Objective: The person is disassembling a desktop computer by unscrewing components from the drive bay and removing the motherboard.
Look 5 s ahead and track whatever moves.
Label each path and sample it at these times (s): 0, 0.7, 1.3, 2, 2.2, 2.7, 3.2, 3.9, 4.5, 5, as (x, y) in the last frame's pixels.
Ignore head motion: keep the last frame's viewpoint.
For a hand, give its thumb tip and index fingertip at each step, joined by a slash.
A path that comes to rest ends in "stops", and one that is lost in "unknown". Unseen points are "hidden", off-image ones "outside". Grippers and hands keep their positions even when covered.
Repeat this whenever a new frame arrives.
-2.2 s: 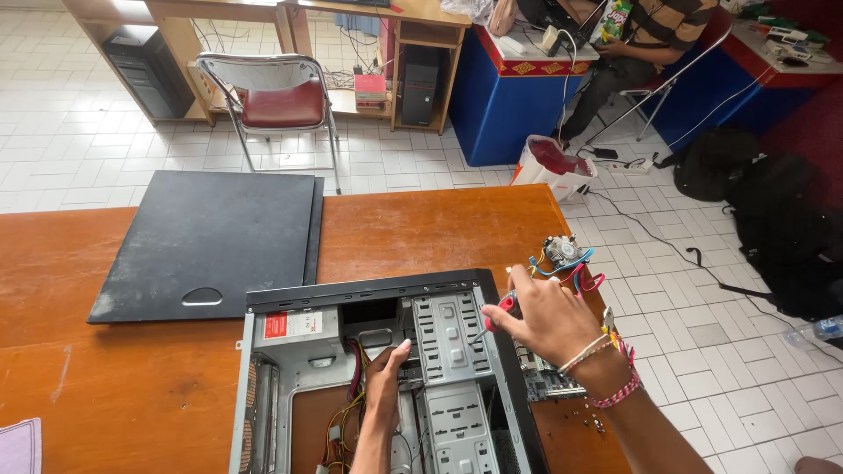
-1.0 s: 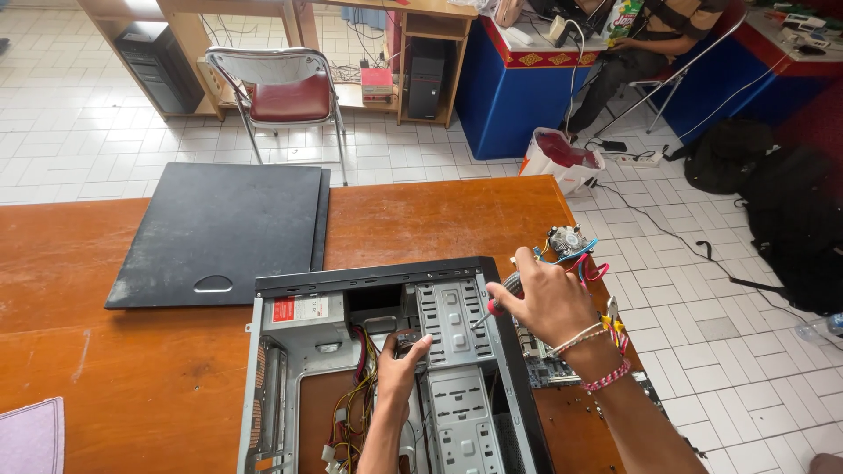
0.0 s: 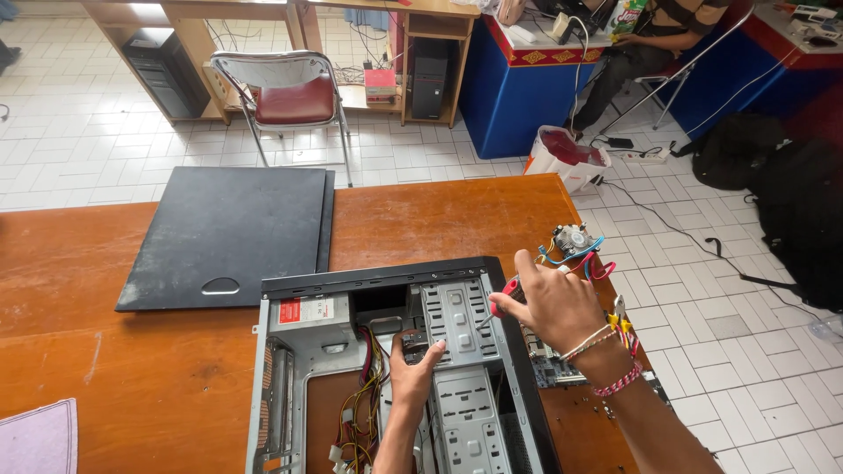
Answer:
left hand: (441, 342)/(422, 332) (442, 341)/(421, 331) (441, 340)/(422, 331) (441, 341)/(396, 318) (441, 340)/(398, 317) (441, 342)/(410, 321) (442, 342)/(420, 327) stops
right hand: (491, 300)/(528, 276) (494, 308)/(512, 282) (499, 310)/(496, 273) (489, 289)/(524, 284) (480, 308)/(503, 274) (493, 301)/(512, 281) (504, 310)/(507, 287) (488, 309)/(503, 284) (484, 303)/(505, 284) (494, 312)/(506, 294)

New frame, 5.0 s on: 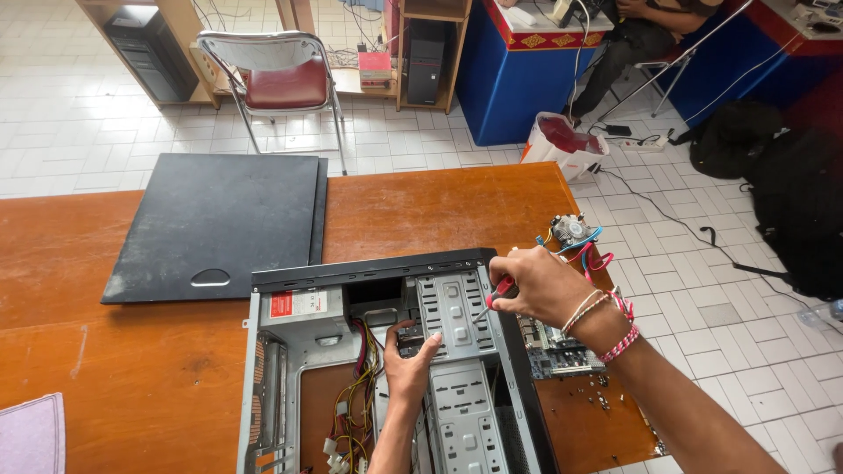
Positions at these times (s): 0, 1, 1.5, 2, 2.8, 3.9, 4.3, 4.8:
red and black screwdriver: (499, 291) (518, 298) (685, 436) outside (617, 408) hidden hidden (605, 396)
right hand: (491, 307)/(503, 289) (498, 298)/(517, 295) (739, 396)/(714, 421) (643, 428)/(640, 436) (612, 408)/(609, 403) (597, 409)/(594, 403) (592, 406)/(590, 404) (587, 394)/(593, 396)

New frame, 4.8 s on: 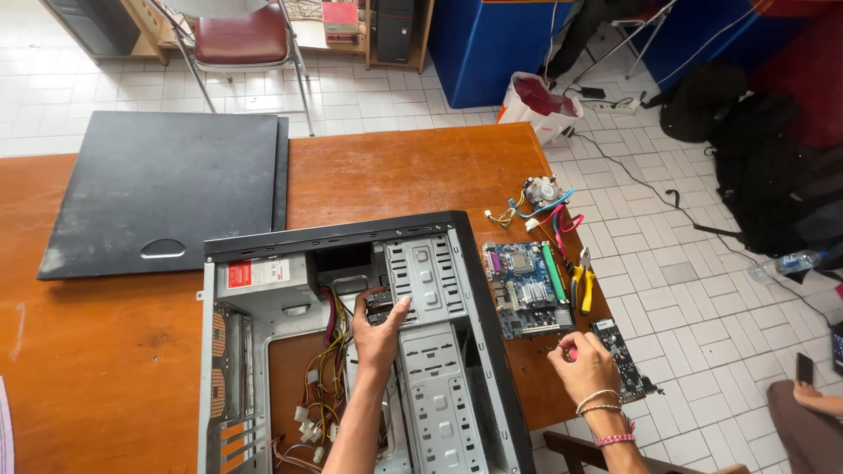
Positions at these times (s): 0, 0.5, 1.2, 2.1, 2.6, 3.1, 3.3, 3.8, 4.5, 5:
red and black screwdriver: (572, 353) (498, 289) hidden hidden hidden hidden hidden hidden hidden (473, 270)
right hand: (555, 352)/(560, 353) (481, 290)/(482, 285) (417, 292)/(422, 293) (413, 288)/(411, 293) (415, 289)/(413, 293) (414, 292)/(415, 292) stops

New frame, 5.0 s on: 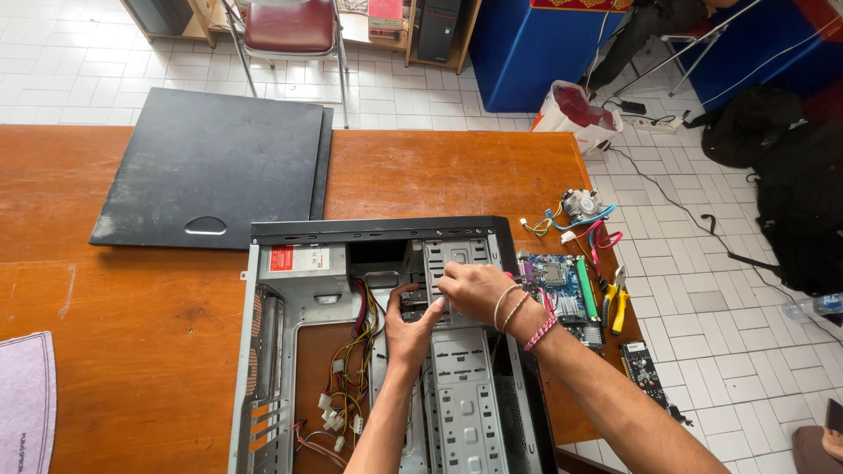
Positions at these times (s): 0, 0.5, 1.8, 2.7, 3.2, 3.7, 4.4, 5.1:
red and black screwdriver: (508, 276) (508, 275) (508, 275) (508, 275) (544, 264) (517, 290) (510, 290) (510, 289)
right hand: (451, 291)/(452, 290) (445, 296)/(450, 292) (450, 291)/(450, 288) (446, 291)/(451, 289) (546, 275)/(546, 265) (540, 296)/(547, 277) (522, 294)/(529, 278) (522, 292)/(529, 277)

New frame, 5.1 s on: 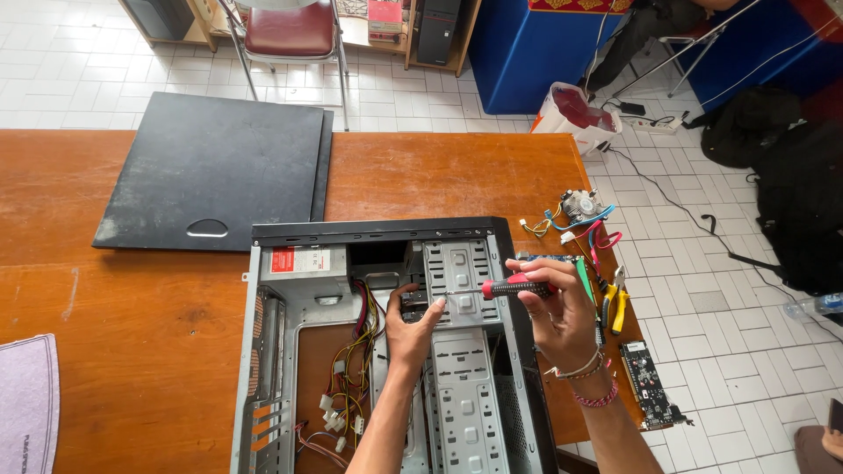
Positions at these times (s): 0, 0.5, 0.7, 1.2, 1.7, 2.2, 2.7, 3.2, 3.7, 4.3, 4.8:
red and black screwdriver: (508, 288) (509, 285) (509, 285) (508, 285) (512, 284) (511, 287) (512, 287) (516, 286) (517, 282) (523, 265) (522, 267)
right hand: (521, 292)/(527, 277) (520, 289)/(527, 274) (519, 290)/(527, 274) (515, 289)/(526, 269) (523, 286)/(533, 266) (524, 289)/(534, 269) (525, 291)/(535, 272) (535, 286)/(544, 270) (541, 278)/(547, 264) (547, 244)/(549, 235) (549, 239)/(547, 236)

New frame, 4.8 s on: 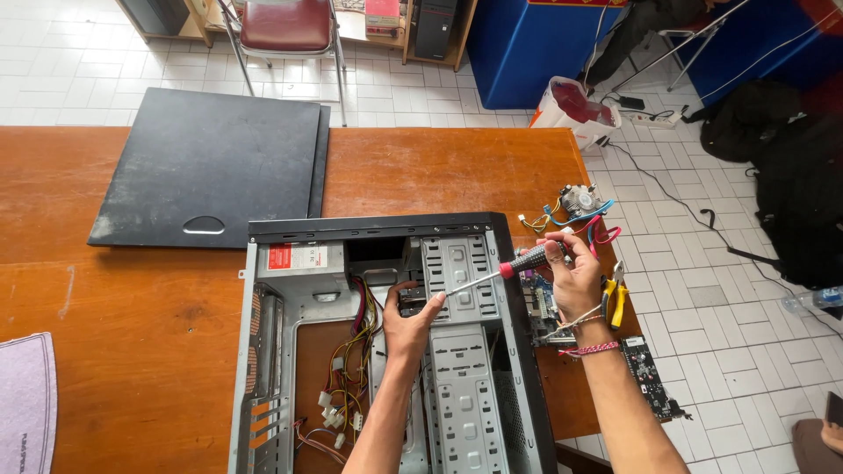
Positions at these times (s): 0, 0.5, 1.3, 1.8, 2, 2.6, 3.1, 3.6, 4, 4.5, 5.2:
red and black screwdriver: (520, 263) (520, 264) (519, 264) (512, 265) (521, 266) (521, 269) (522, 280) (523, 289) (523, 285) (517, 285) (519, 272)
right hand: (547, 235)/(546, 232) (549, 238)/(546, 234) (548, 239)/(544, 235) (539, 240)/(534, 232) (552, 242)/(547, 235) (553, 249)/(550, 243) (558, 263)/(557, 256) (563, 277)/(562, 272) (558, 274)/(561, 266) (542, 278)/(552, 264) (542, 266)/(553, 251)

